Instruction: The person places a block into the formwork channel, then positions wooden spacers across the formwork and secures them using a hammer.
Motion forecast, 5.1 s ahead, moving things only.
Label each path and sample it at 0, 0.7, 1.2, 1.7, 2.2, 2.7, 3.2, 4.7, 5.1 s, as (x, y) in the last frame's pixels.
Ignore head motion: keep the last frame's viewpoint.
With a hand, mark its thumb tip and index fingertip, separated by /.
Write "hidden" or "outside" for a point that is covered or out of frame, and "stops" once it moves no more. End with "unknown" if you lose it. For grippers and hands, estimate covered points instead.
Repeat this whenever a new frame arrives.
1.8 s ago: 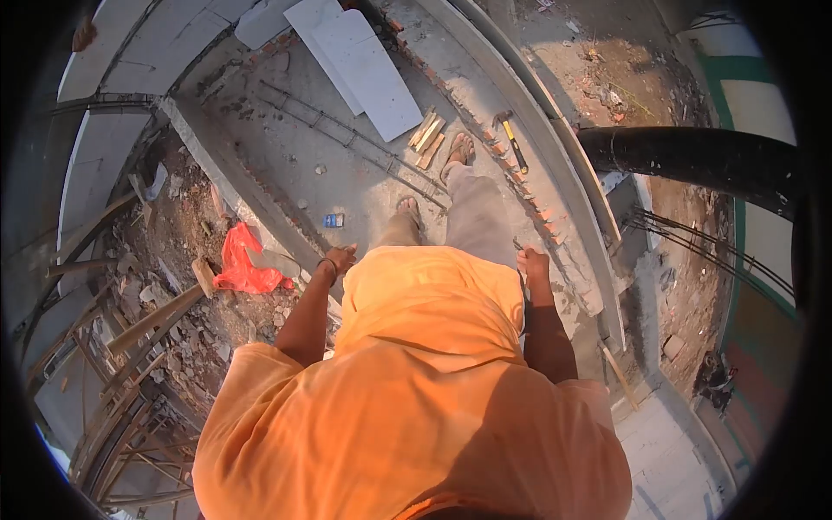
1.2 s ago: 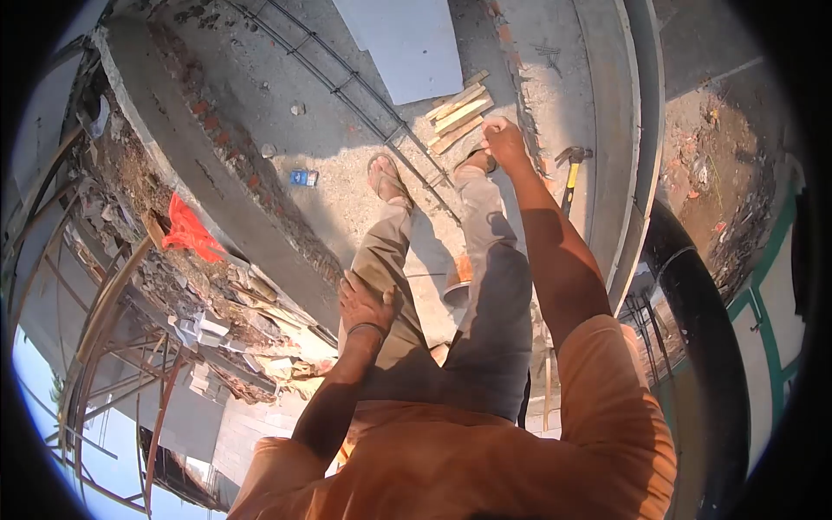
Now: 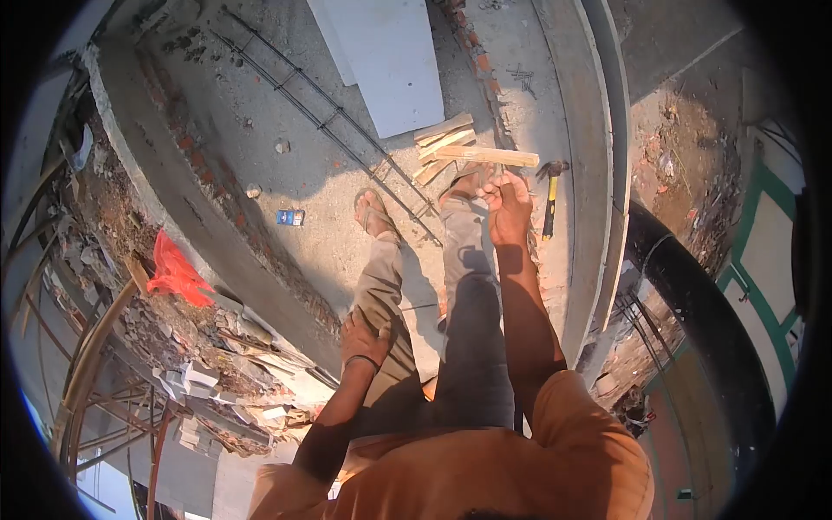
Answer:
light wooden strip: (487, 155) (330, 514) outside outside (256, 445) (217, 498) (190, 457) (136, 362) (179, 326)
left hand: (386, 328)/(356, 306) (353, 483)/(327, 449) outside/(309, 492) outside/(301, 497) (281, 422)/(292, 408) (260, 467)/(256, 452) (251, 437)/(254, 427) (218, 428)/(218, 422) (213, 378)/(220, 375)
right hand: (505, 177)/(502, 171) (385, 513)/(383, 498) outside/(330, 509) (354, 519)/(348, 495) (279, 442)/(285, 438) (222, 497)/(225, 494) (192, 454)/(195, 452) (138, 359)/(141, 353) (184, 325)/(190, 319)

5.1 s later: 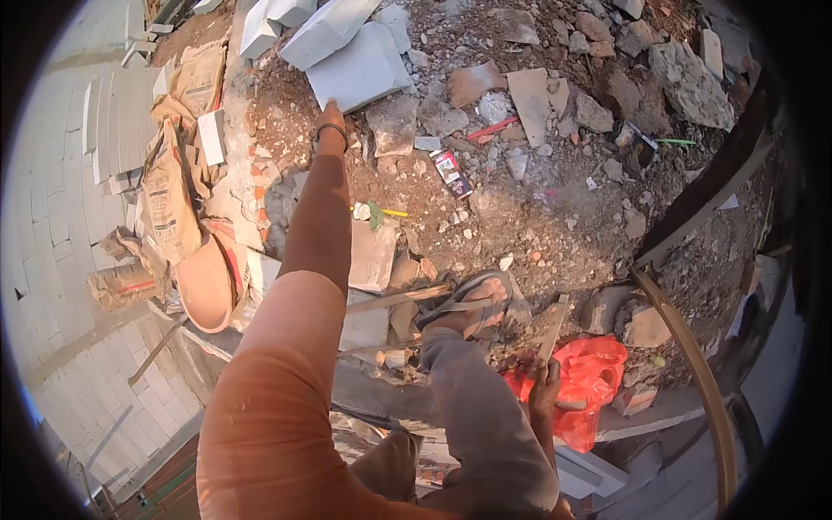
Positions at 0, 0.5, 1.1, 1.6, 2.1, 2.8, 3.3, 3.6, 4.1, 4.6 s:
light wooden strip: (551, 337) (541, 343) (521, 483) outside outside outside (411, 513) (415, 513) (420, 515) outside
small white concrete block: (359, 70) (372, 72) (292, 335) (303, 473) outside outside outside outside outside outside
left hand: (332, 98)/(332, 111) (343, 88)/(345, 87) (303, 352)/(260, 331) (303, 482)/(284, 465) outside outside outside stops
right hand: (544, 363)/(540, 363) (534, 365)/(527, 367) (506, 499)/(501, 496) outside outside outside (407, 517)/(408, 514) (411, 516)/(411, 516) (416, 519)/(417, 516) outside

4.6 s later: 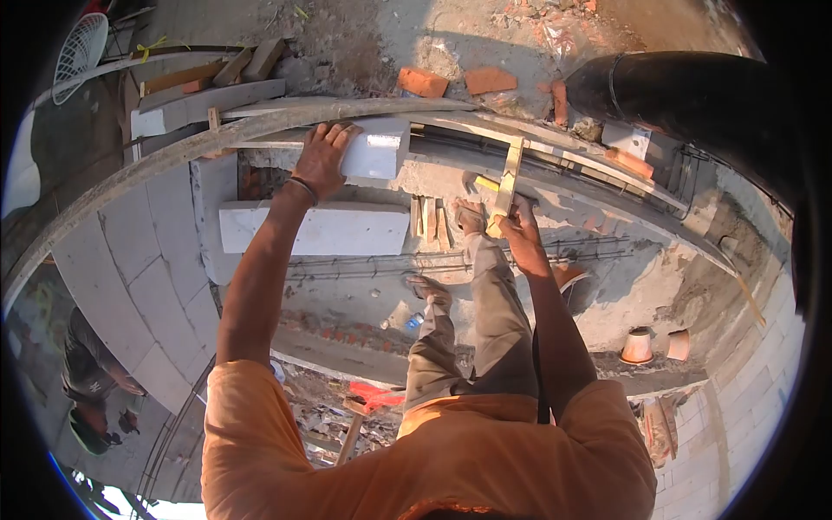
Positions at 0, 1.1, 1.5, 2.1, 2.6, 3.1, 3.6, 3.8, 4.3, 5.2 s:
light wooden strip: (507, 186) (463, 158) (389, 163) (401, 189) (415, 169) (488, 162) (474, 152) (481, 144) (519, 162) (450, 221)
small white concrete block: (372, 148) (395, 146) (410, 134) (405, 145) stops
left hand: (339, 169)/(357, 128) (364, 166)/(379, 121) (367, 153)/(371, 119) (365, 133)/(354, 145) (360, 139)/(355, 148) (343, 164)/(329, 165) (345, 149)/(385, 131) (350, 151)/(380, 137) (345, 147)/(368, 120) (346, 147)/(360, 140)
right hand: (500, 219)/(503, 201) (450, 185)/(467, 149) (406, 179)/(396, 136) (409, 190)/(378, 149) (427, 179)/(413, 135) (460, 185)/(476, 162) (448, 171)/(464, 155) (457, 161)/(469, 149) (508, 175)/(523, 178) (449, 249)/(450, 233)

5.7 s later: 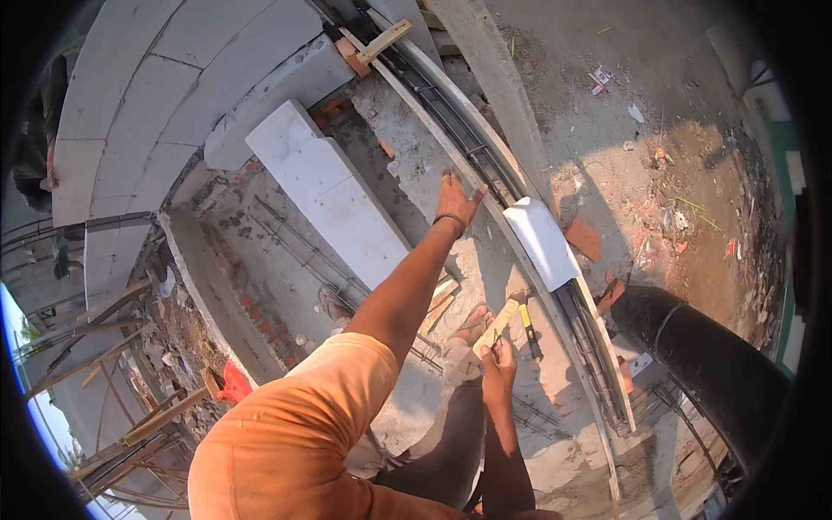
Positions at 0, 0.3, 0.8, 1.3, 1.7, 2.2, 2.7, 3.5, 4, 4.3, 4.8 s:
light wooden strip: (495, 328) (434, 330) (354, 273) (426, 103) (439, 83) (441, 77) (434, 86) (431, 84) (428, 81) stops
yellow and black claw hammer: (528, 324) (528, 324) (528, 324) (527, 321) (524, 322) (486, 343) (482, 344) (470, 335) (455, 334) stops
left hand: (483, 189)/(451, 168) (437, 251)/(429, 231) (328, 304)/(329, 273) (417, 128)/(406, 116) (445, 102)/(427, 97) (435, 99)/(423, 89) (422, 112)/(412, 93) (407, 104)/(404, 90) (402, 101)/(399, 87) stops
right hand: (485, 348)/(491, 336) (436, 332)/(438, 324) (335, 286)/(344, 286) (515, 329)/(537, 325) (519, 333)/(530, 330) (480, 357)/(487, 357) (476, 357)/(481, 357) (458, 350)/(470, 350) (445, 350)/(458, 350) (442, 351)/(454, 350) (442, 350)/(450, 350)

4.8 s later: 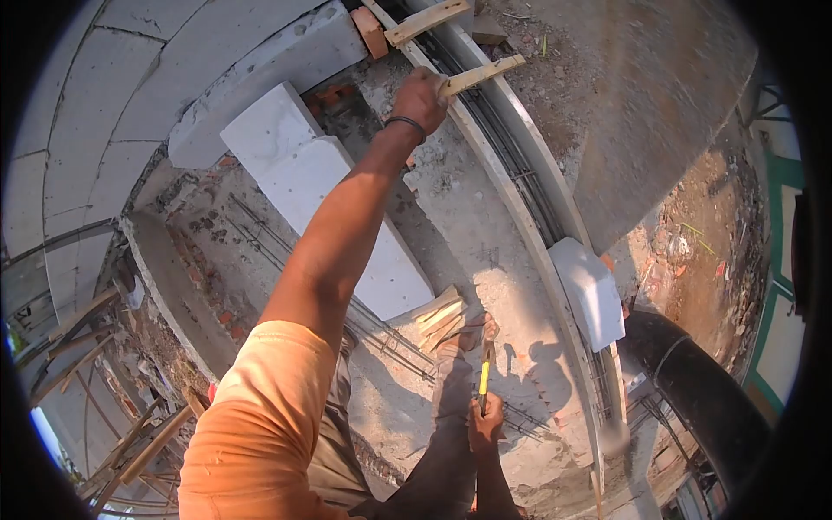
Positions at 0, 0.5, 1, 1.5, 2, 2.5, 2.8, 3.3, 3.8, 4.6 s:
light wooden strip: (480, 75) (483, 76) (478, 78) (454, 197) (469, 199) stops
yellow and black claw hammer: (484, 381) (481, 379) (464, 369) (472, 358) (451, 325) (413, 319) (417, 331) (430, 346) (456, 361) (408, 339)
left hand: (449, 98)/(445, 79) (446, 97)/(445, 80) (442, 108)/(439, 88) (457, 236)/(446, 226) (429, 28)/(416, 1) (431, 37)/(439, 12) (428, 43)/(437, 15) (457, 194)/(453, 190) (484, 240)/(476, 245) (459, 22)/(449, 17)
right hand: (474, 401)/(480, 397) (471, 399)/(478, 395) (447, 389)/(449, 386) (437, 371)/(438, 367) (435, 339)/(435, 335) (402, 341)/(404, 338) (401, 349)/(404, 344) (400, 359)/(403, 356) (419, 366)/(420, 361) (396, 356)/(396, 349)

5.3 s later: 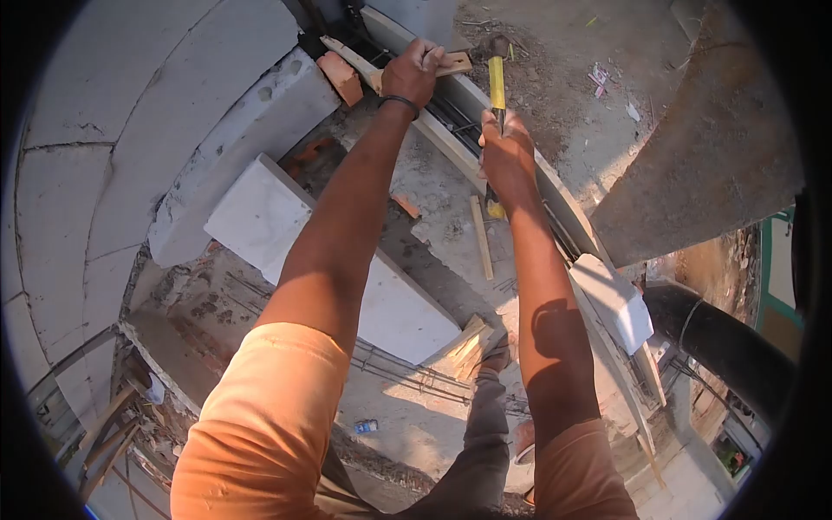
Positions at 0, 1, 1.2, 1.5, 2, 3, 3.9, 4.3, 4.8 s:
left hand: (441, 49)/(439, 53) (450, 54)/(442, 52) (453, 57)/(444, 53) (449, 62)/(447, 53) (449, 62)/(445, 55) (454, 65)/(450, 59) (453, 71)/(450, 62) (430, 80)/(422, 53) (423, 80)/(420, 65)

